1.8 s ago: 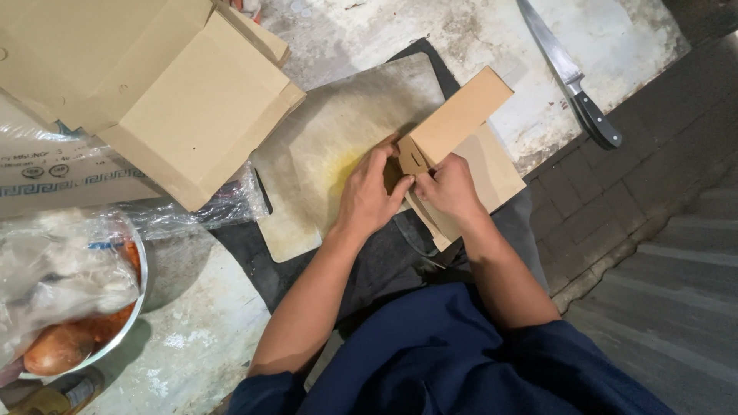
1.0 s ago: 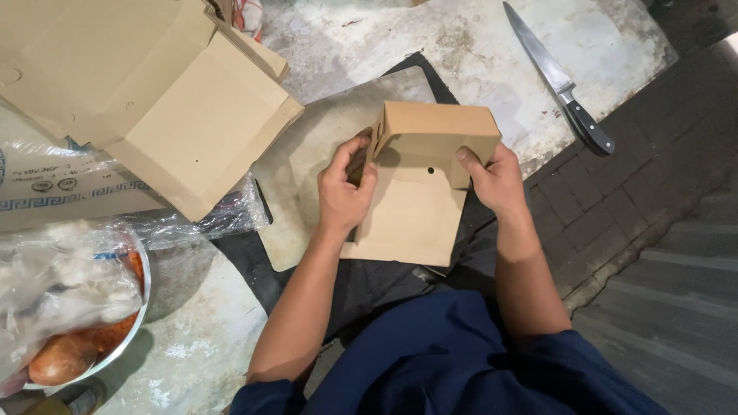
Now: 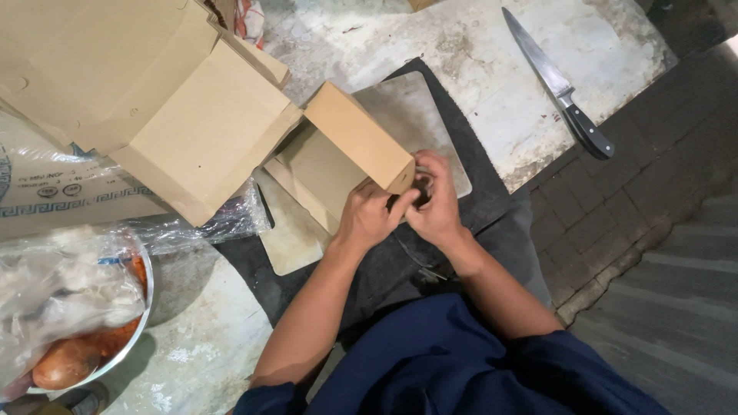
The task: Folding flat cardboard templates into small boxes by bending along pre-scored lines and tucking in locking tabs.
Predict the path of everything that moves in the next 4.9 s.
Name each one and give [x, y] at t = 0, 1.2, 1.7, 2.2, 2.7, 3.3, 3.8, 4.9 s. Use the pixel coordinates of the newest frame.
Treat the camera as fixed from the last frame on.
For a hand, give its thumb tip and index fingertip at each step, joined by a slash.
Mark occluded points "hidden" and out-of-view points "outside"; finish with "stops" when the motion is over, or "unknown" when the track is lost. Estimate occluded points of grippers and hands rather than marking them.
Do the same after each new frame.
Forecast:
small brown cardboard box: [340, 156] [338, 141] [344, 138] [353, 137] [358, 135] [358, 132] [361, 133] [347, 140]
left hand: [423, 187]/[400, 199] [396, 174]/[387, 186] [395, 174]/[386, 175] [415, 187]/[405, 173] [401, 189]/[417, 171] [394, 178]/[398, 173] [382, 169]/[382, 166] [388, 170]/[388, 169]
right hand: [399, 189]/[420, 155] [409, 185]/[420, 156] [394, 196]/[398, 184] [408, 191]/[420, 170] [420, 175]/[424, 165] [425, 166]/[421, 167] [433, 164]/[430, 162] [401, 178]/[403, 178]

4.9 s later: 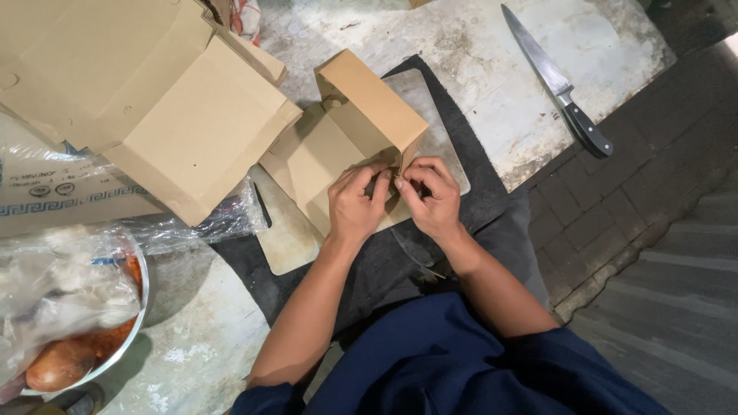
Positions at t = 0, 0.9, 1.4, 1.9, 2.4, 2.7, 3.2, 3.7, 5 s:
small brown cardboard box: [346, 138] [344, 145] [342, 146] [341, 145] [339, 147] [340, 147] [335, 155] [345, 146] [434, 154]
left hand: [387, 169]/[387, 168] [391, 171]/[388, 172] [388, 173]/[385, 172] [392, 175]/[389, 174] [379, 175]/[385, 177] [381, 179]/[381, 175] [374, 177]/[369, 189] [394, 175]/[391, 179] [391, 179]/[391, 185]
right hand: [400, 177]/[402, 177] [403, 177]/[408, 178] [399, 180]/[404, 179] [398, 180]/[402, 179] [399, 179]/[397, 175] [394, 182]/[396, 175] [388, 182]/[405, 158] [400, 178]/[417, 151] [473, 152]/[478, 132]

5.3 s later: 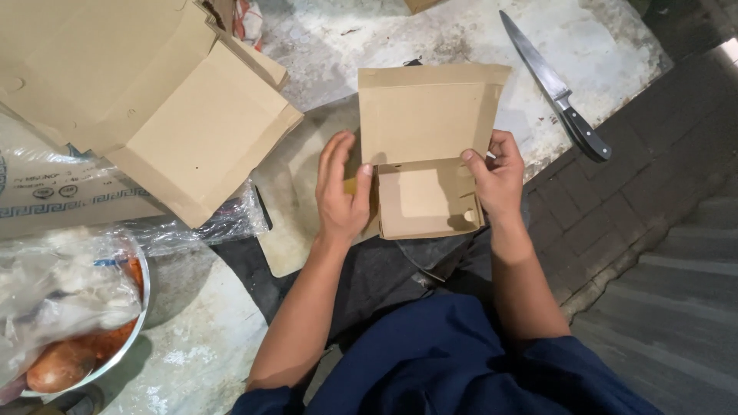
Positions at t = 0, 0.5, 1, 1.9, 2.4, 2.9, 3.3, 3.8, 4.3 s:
small brown cardboard box: [429, 157] [436, 177] [448, 175] [409, 142] [409, 134] [408, 135] [405, 135] [404, 134] [401, 140]
left hand: [363, 165]/[358, 141] [368, 178]/[386, 154] [392, 181]/[373, 152] [415, 201]/[405, 191] [400, 183]/[401, 187] [405, 185]/[403, 190] [403, 184]/[400, 191] [402, 184]/[400, 189] [412, 196]/[412, 198]
right hand: [468, 150]/[482, 138] [525, 185]/[502, 145] [503, 163]/[505, 148] [403, 194]/[415, 198] [415, 191]/[420, 189] [412, 190]/[419, 189] [408, 194]/[414, 190] [409, 193]/[410, 187] [416, 195]/[424, 193]

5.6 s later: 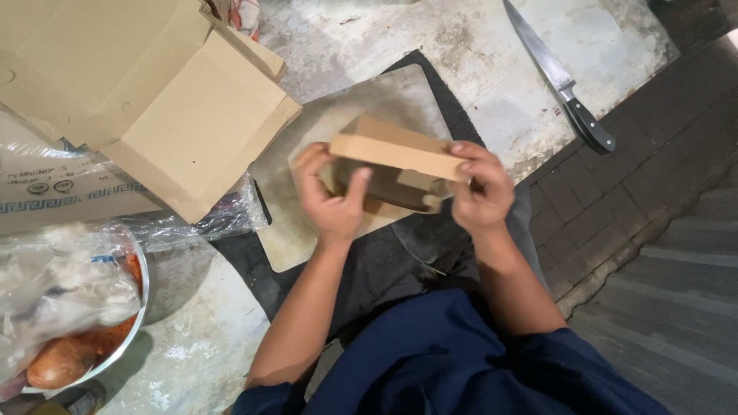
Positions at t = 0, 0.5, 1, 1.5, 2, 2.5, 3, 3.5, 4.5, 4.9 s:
small brown cardboard box: [394, 164] [435, 172] [405, 157] [437, 155] [437, 152] [439, 155] [445, 158] [445, 153] [413, 156] [408, 144]
left hand: [370, 169]/[340, 155] [402, 191]/[411, 173] [330, 162]/[325, 139] [399, 197]/[414, 191] [406, 193]/[407, 190] [406, 193]/[406, 192] [411, 200]/[414, 197] [414, 194]/[413, 190] [370, 174]/[352, 151] [356, 175]/[334, 156]
right hand: [449, 169]/[459, 170] [492, 151]/[490, 157] [462, 187]/[486, 184] [412, 205]/[422, 195] [422, 191]/[423, 189] [421, 188]/[420, 185] [429, 191]/[425, 180] [423, 190]/[422, 179] [461, 169]/[477, 159] [431, 173]/[470, 124]

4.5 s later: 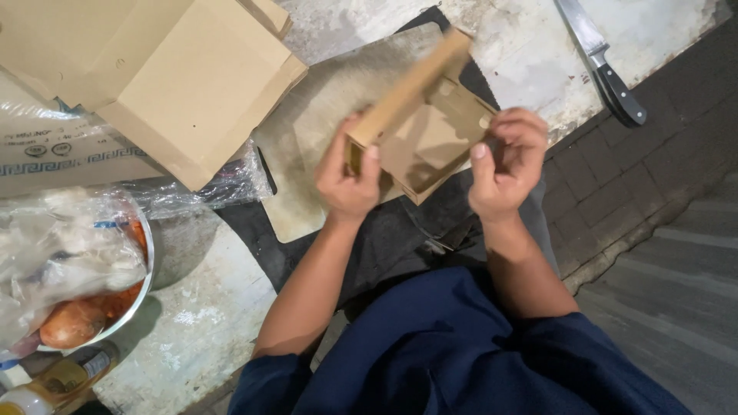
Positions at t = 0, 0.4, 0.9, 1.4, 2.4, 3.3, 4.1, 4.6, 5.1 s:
small brown cardboard box: [424, 124] [419, 112] [412, 105] [448, 112] [438, 110] [447, 126] [456, 137] [452, 144] [449, 143]
left hand: [378, 144]/[360, 118] [363, 145]/[340, 124] [340, 140]/[321, 111] [404, 169]/[389, 133] [410, 153]/[404, 118] [407, 156]/[404, 122] [410, 158]/[406, 123] [420, 168]/[418, 139] [420, 172]/[423, 143]
right hand: [476, 140]/[494, 129] [443, 144]/[488, 90] [462, 144]/[493, 108] [448, 195]/[509, 97] [430, 170]/[454, 136] [490, 64]/[483, 49] [472, 76]/[473, 68] [470, 79]/[476, 69] [464, 70]/[468, 69]

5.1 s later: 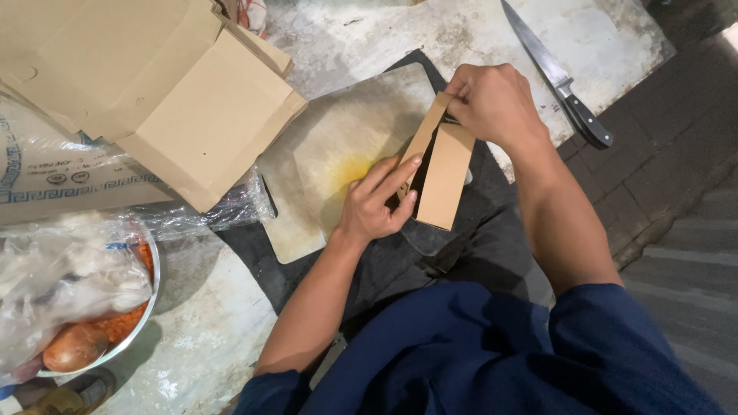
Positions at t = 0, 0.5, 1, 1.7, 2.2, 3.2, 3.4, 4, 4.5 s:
left hand: [412, 187]/[414, 160] [390, 175]/[390, 142] [378, 175]/[389, 138] [387, 178]/[396, 141] [397, 187]/[408, 147] [401, 197]/[417, 152] [407, 197]/[417, 153] [409, 202]/[422, 155] [417, 191]/[422, 166]
right hand: [447, 98]/[451, 98] [501, 82]/[496, 89] [431, 204]/[439, 147] [443, 198]/[452, 151] [452, 181]/[462, 139] [454, 175]/[468, 137] [455, 175]/[467, 138] [448, 167]/[465, 135] [454, 164]/[467, 135]

